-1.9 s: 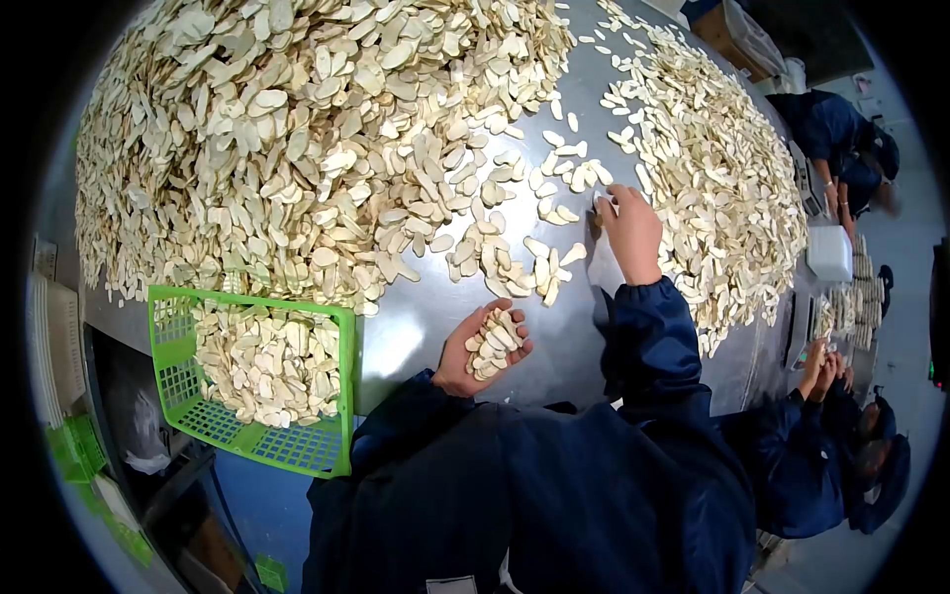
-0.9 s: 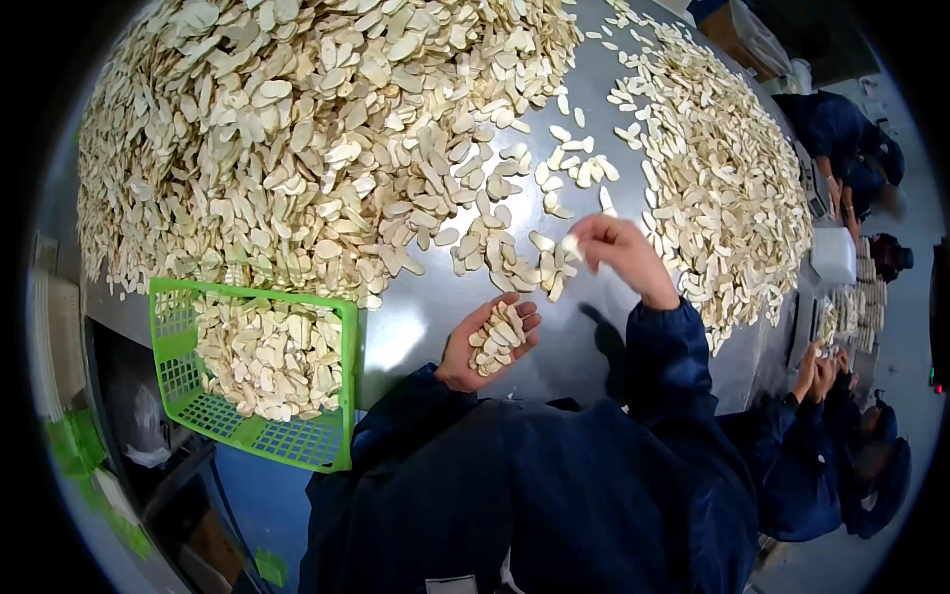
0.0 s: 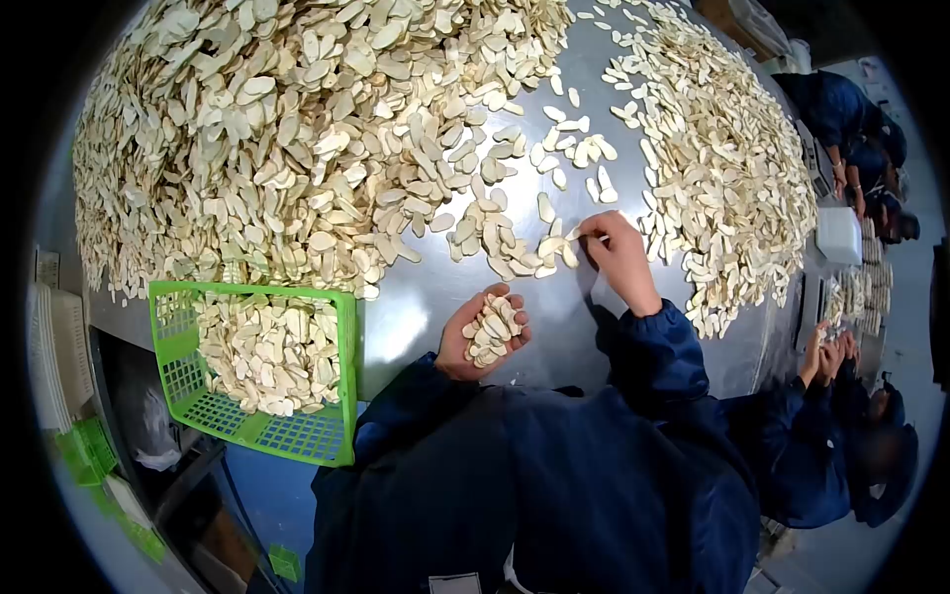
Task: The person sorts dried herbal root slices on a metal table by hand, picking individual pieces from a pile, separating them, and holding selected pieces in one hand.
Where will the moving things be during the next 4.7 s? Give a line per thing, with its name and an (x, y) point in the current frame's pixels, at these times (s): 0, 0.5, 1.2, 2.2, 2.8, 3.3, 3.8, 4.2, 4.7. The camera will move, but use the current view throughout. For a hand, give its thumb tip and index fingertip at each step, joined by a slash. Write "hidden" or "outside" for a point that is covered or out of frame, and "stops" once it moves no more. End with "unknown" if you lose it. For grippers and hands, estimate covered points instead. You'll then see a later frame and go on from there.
handful of dried root slices: (491, 330) (474, 354) (473, 344) stops
left hand: (479, 292)/(502, 287) (462, 318)/(484, 313) (463, 310)/(482, 302) (461, 310)/(486, 297) stops
right hand: (587, 239)/(584, 227) (589, 249)/(587, 236) (547, 284)/(558, 278) (587, 243)/(583, 242) (620, 245)/(618, 243) (580, 252)/(587, 247) (596, 242)/(600, 245) (506, 268)/(504, 247) (595, 213)/(598, 196)

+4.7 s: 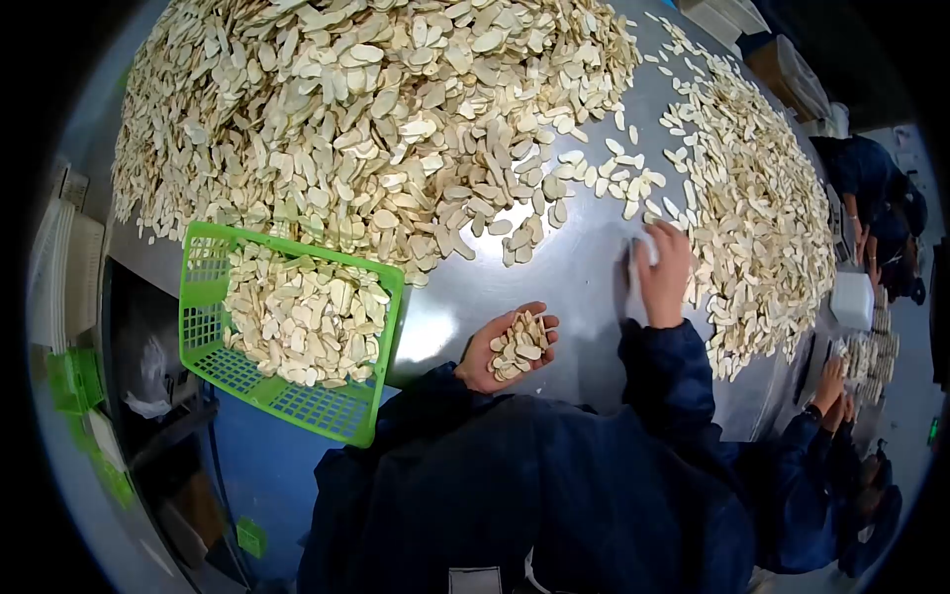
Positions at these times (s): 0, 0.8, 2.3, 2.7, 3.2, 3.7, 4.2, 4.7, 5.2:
small cluster of root slices: (522, 239) (540, 242) (589, 276) (589, 276) (589, 276) (589, 276) (647, 294) hidden hidden
right hand: (642, 244)/(648, 229) (554, 249)/(563, 237) (647, 244)/(644, 250) (602, 245)/(603, 253) (606, 249)/(609, 249) (648, 251)/(657, 244) (637, 294)/(642, 286) (579, 289)/(582, 281) (602, 269)/(586, 255)

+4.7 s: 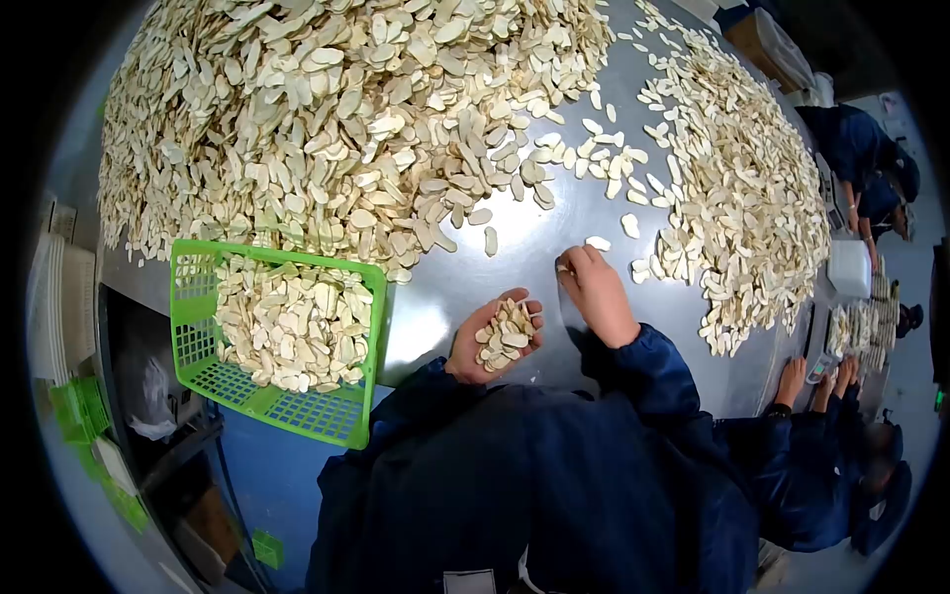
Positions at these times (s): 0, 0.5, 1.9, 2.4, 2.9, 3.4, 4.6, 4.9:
handful of dried root slices: (503, 334) (503, 335) (500, 333) (503, 335) (502, 337) (502, 337) (464, 378) (322, 414)
left hand: (492, 301)/(520, 294) (491, 302)/(520, 293) (493, 300)/(519, 290) (493, 302)/(521, 293) (494, 301)/(521, 292) (494, 303)/(522, 292) (442, 346)/(463, 318) (277, 404)/(283, 364)
right hand: (565, 273)/(567, 265) (586, 250)/(569, 237) (541, 155)/(546, 141) (532, 175)/(538, 161) (543, 165)/(551, 162) (535, 199)/(542, 195) (489, 233)/(492, 228) (481, 197)/(481, 197)

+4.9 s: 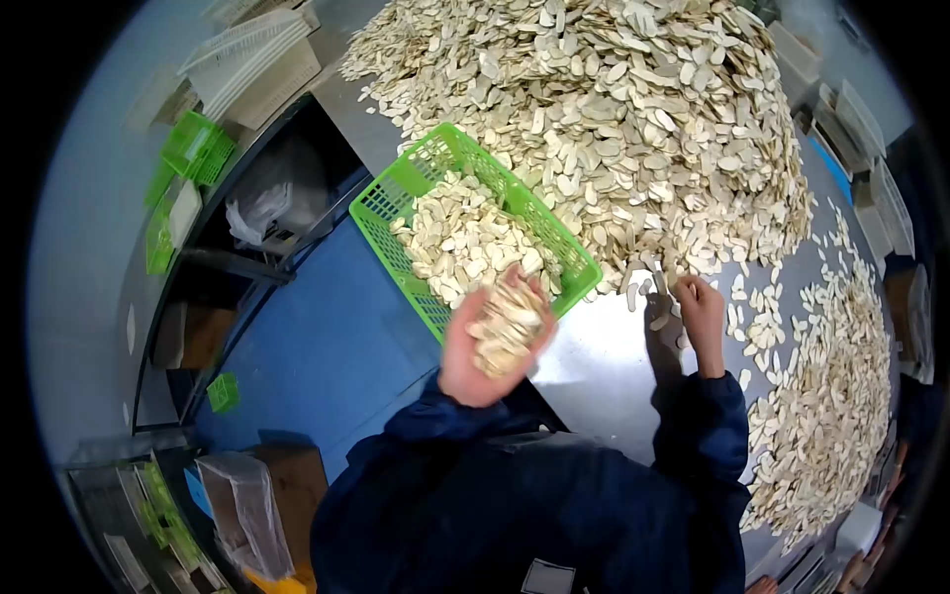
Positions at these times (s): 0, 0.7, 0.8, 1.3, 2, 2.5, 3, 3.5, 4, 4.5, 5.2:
broad cream root slice: hidden hidden hidden hidden hidden hidden hidden (702, 361) (679, 360) (661, 363) (693, 404)
narrow cream root slice: hidden hidden hidden hidden hidden hidden hidden (703, 364) (704, 379) (711, 385) (720, 393)
left hand: (479, 288)/(512, 268) (464, 266)/(470, 224) (566, 339)/(576, 289) (659, 328)/(676, 291) (675, 323)/(677, 303) (692, 344)/(699, 323) (697, 316)/(695, 304) (696, 371)/(697, 360) (678, 373)/(675, 372) (658, 364)/(650, 371) (687, 341)/(692, 334)
right hand: (681, 284)/(678, 285) (637, 331)/(636, 304) (654, 354)/(656, 326) (725, 391)/(728, 364) (722, 384)/(723, 365) (722, 372)/(715, 358) (723, 369)/(710, 370) (705, 366)/(705, 366) (709, 374)/(708, 368) (714, 372)/(709, 370) (733, 375)/(726, 373)

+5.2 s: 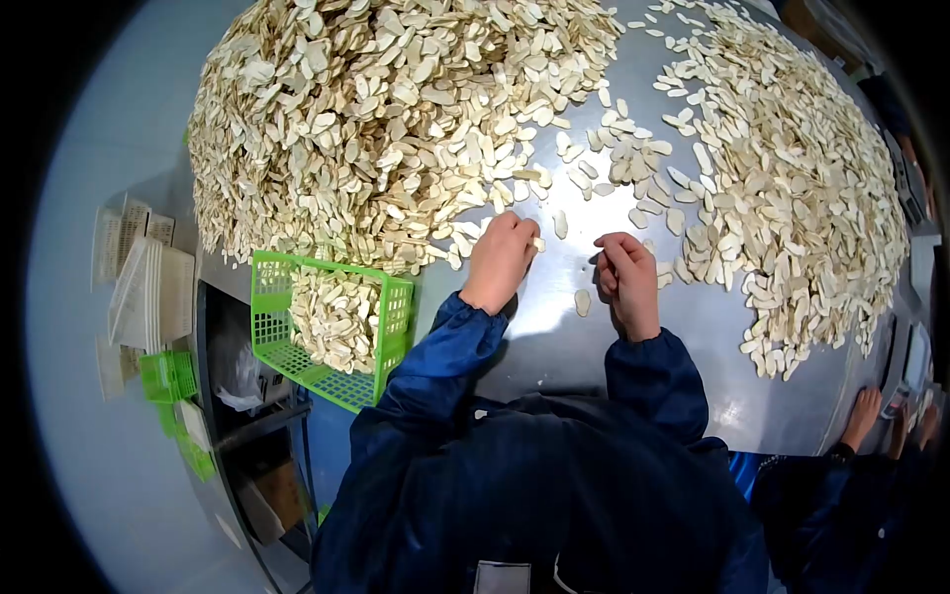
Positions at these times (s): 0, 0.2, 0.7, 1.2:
broad cream root slice: (582, 303) (582, 303) (579, 292) (567, 283)
narrow cream root slice: (606, 270) (613, 269) (644, 263) (587, 293)
left hand: (534, 248)/(531, 238) (557, 246)/(545, 236) (583, 302)/(575, 286) (531, 277)/(517, 253)
right hand: (608, 240)/(598, 245) (619, 232)/(588, 246) (650, 230)/(637, 241) (586, 243)/(554, 264)

